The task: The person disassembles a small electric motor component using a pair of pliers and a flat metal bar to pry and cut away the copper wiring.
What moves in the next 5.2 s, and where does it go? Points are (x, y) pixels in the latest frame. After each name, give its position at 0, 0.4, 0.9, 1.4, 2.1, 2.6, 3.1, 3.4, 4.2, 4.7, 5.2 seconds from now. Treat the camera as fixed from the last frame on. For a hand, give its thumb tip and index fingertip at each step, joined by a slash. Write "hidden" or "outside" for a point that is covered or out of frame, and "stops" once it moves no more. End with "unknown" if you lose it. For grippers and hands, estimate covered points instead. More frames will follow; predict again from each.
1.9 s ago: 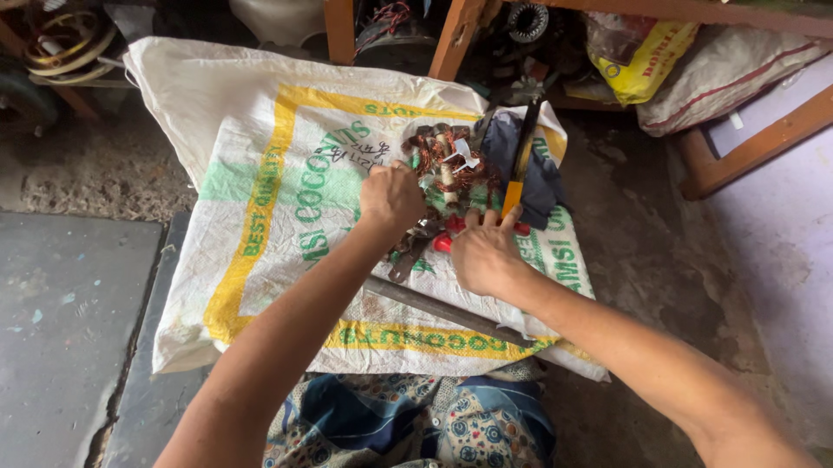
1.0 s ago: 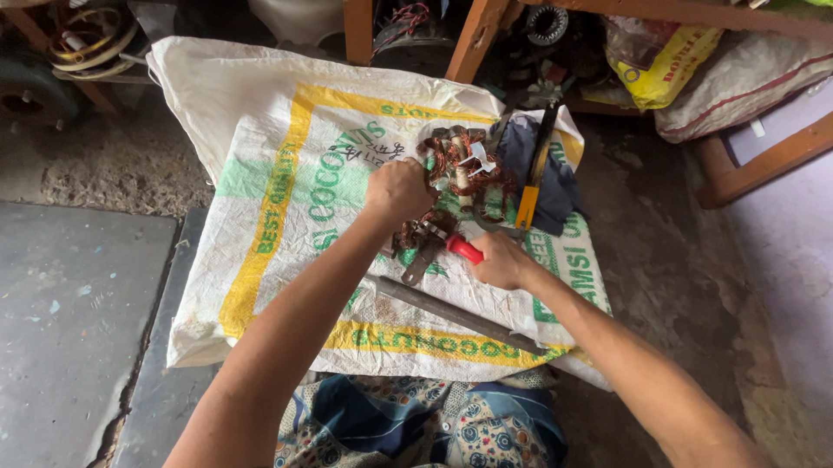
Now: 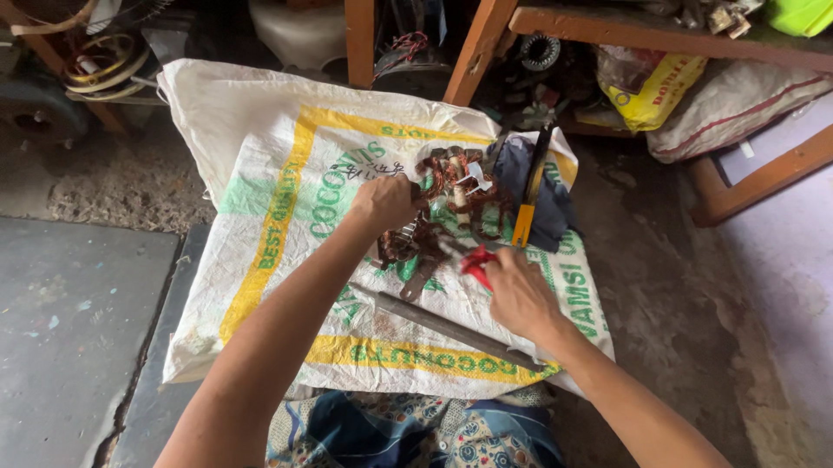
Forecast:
red-handled pliers: (476, 263) (470, 255) (471, 263) (465, 251) (466, 249) (464, 254) (461, 251) (463, 249) (475, 268) (470, 276) (499, 268)
left hand: (427, 199)/(398, 198) (429, 205)/(401, 196) (432, 208)/(403, 192) (426, 205)/(400, 202) (426, 206)/(405, 200) (424, 206)/(405, 206) (423, 207)/(402, 202) (433, 215)/(405, 199) (433, 230)/(432, 197) (429, 214)/(401, 212) (427, 208)/(403, 204)
right hand: (510, 287)/(499, 279) (507, 274)/(491, 272) (516, 280)/(496, 277) (500, 277)/(494, 266) (504, 276)/(492, 271) (496, 275)/(491, 273) (497, 271)/(484, 271) (477, 276)/(469, 267) (504, 285)/(491, 275) (509, 304)/(495, 280) (529, 298)/(522, 287)

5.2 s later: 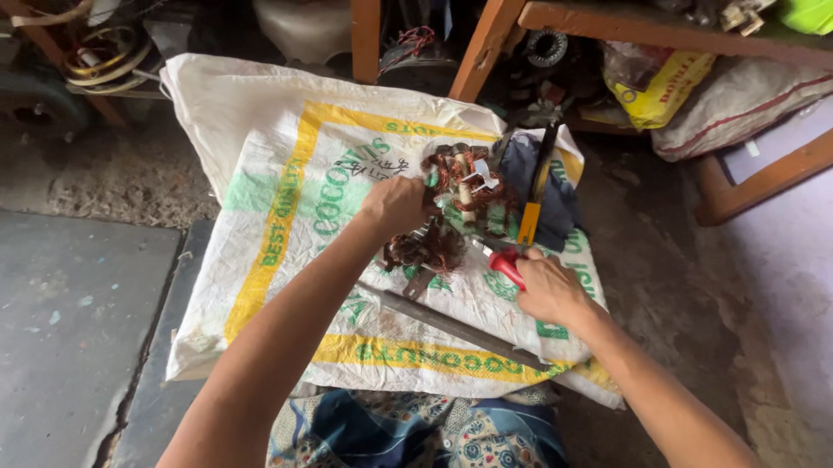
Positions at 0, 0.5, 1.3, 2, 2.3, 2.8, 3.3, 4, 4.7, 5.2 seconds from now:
red-handled pliers: (506, 264) (479, 248) (478, 244) (477, 247) (472, 247) (477, 264) (486, 291) (470, 259) (471, 244) (472, 242)
left hand: (434, 203)/(410, 198) (423, 201)/(422, 207) (426, 203)/(425, 204) (427, 203)/(426, 207) (431, 205)/(428, 204) (428, 202)/(406, 192) (415, 198)/(404, 198) (421, 201)/(418, 201) (438, 209)/(426, 207) (443, 202)/(435, 205)
right hand: (537, 295)/(529, 284) (509, 273)/(499, 270) (495, 266)/(505, 262) (490, 265)/(501, 261) (492, 268)/(499, 262) (506, 282)/(493, 283) (491, 323)/(489, 312) (484, 281)/(493, 280) (481, 266)/(485, 263) (477, 263)/(483, 262)

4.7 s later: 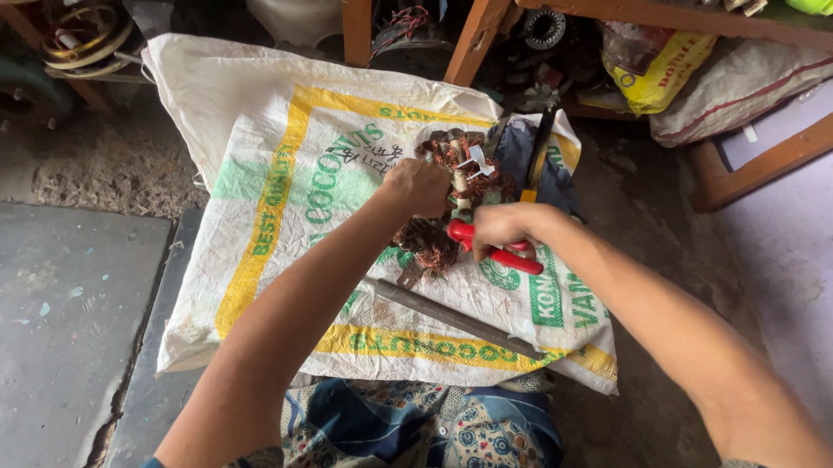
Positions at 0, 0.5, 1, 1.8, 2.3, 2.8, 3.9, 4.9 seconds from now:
red-handled pliers: (470, 237) (470, 235) (469, 257) (462, 253) (488, 251) (483, 248) (476, 246) (479, 261)
motor stator with copper windings: (424, 230) (428, 229) (411, 224) (401, 224) (424, 233) (425, 233) (424, 236) (418, 233)
left hand: (436, 201)/(424, 200) (441, 194)/(433, 197) (440, 216)/(413, 188) (428, 215)/(423, 184) (453, 211)/(422, 200) (455, 211)/(425, 196) (452, 221)/(423, 201) (455, 223)/(430, 197)
right hand: (479, 259)/(484, 256) (476, 256)/(482, 255) (466, 284)/(482, 272) (490, 265)/(481, 262) (494, 277)/(481, 270) (494, 266)/(481, 267) (474, 257)/(473, 261) (489, 291)/(498, 278)

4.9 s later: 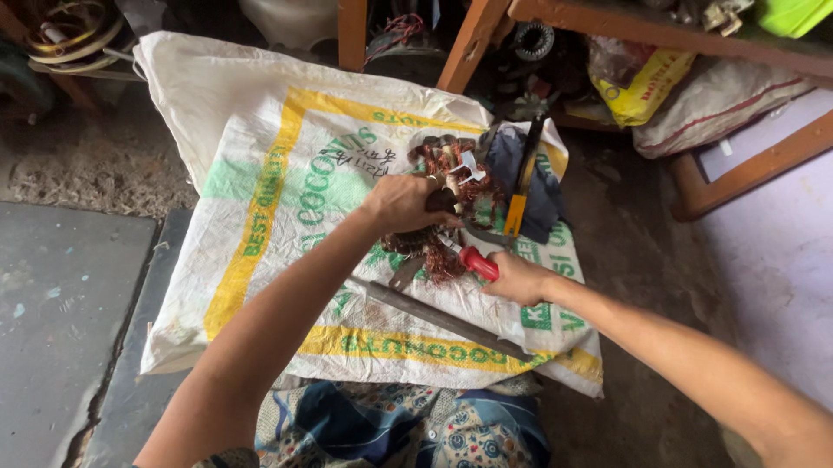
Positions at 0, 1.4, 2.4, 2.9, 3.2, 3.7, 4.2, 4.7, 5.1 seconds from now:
red-handled pliers: (478, 263) (480, 249) (477, 238) (486, 253) (477, 254) (463, 244) (480, 247) stops
motor stator with copper windings: (419, 233) (419, 229) (423, 228) (420, 229) (406, 220) (396, 212) (415, 220) (419, 226) (421, 226)
left hand: (456, 224)/(432, 198) (466, 211)/(416, 200) (462, 209)/(414, 199) (458, 221)/(414, 206) (444, 219)/(417, 197) (428, 195)/(411, 184) (455, 204)/(418, 186) (464, 216)/(414, 196) (465, 214)/(418, 195)
right hand: (487, 292)/(496, 280) (511, 269)/(504, 257) (471, 255)/(485, 257) (488, 277)/(491, 262) (500, 278)/(491, 263) (478, 258)/(476, 242) (508, 267)/(496, 235) (513, 273)/(506, 266) (480, 270)/(473, 265)

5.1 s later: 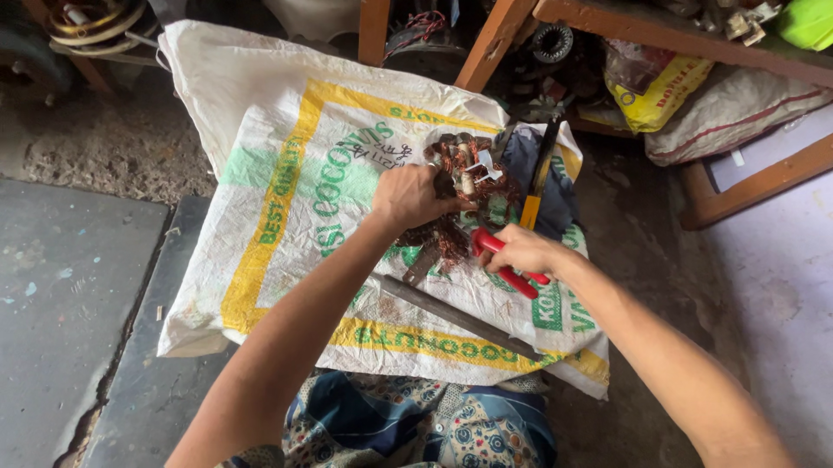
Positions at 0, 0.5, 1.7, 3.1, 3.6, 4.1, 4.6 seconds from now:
red-handled pliers: (491, 247) (490, 247) (469, 246) (504, 244) (504, 244) (491, 247) (489, 246)
motor stator with copper windings: (427, 225) (425, 223) (404, 212) (423, 223) stops
left hand: (472, 214)/(424, 194) (467, 211)/(423, 194) (429, 200)/(415, 187) (469, 208)/(417, 193) (467, 210)/(424, 193) (469, 210)/(426, 196) (461, 198)/(423, 192)
right hand: (485, 270)/(478, 265) (484, 272)/(485, 265) (469, 256)/(477, 242) (525, 267)/(516, 258) (523, 267)/(515, 260) (489, 270)/(480, 267) (491, 271)/(484, 259)

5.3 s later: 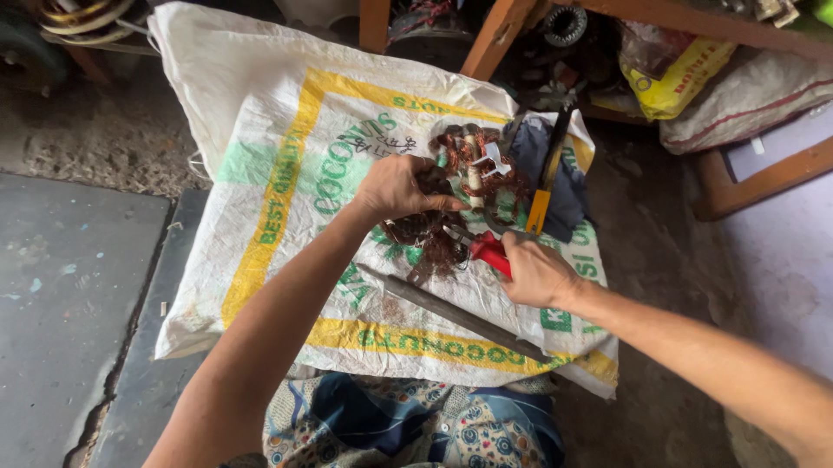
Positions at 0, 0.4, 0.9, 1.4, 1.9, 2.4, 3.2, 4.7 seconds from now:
red-handled pliers: (489, 252) (477, 236) (476, 236) (491, 241) (510, 239) (502, 240) (485, 242) (479, 261)
motor stator with copper windings: (415, 216) (401, 198) (399, 201) (407, 216) (409, 217) (411, 215) (415, 223) (421, 216)
left hand: (455, 211)/(419, 192) (426, 185)/(415, 176) (423, 193)/(417, 167) (442, 199)/(407, 184) (441, 183)/(409, 178) (435, 167)/(419, 174) (446, 180)/(430, 172) (460, 183)/(418, 189)
right hand: (512, 281)/(516, 260) (503, 255)/(498, 225) (478, 239)/(492, 219) (527, 264)/(515, 258) (531, 273)/(509, 256) (526, 273)/(508, 260) (487, 265)/(487, 264) (495, 292)/(502, 255)

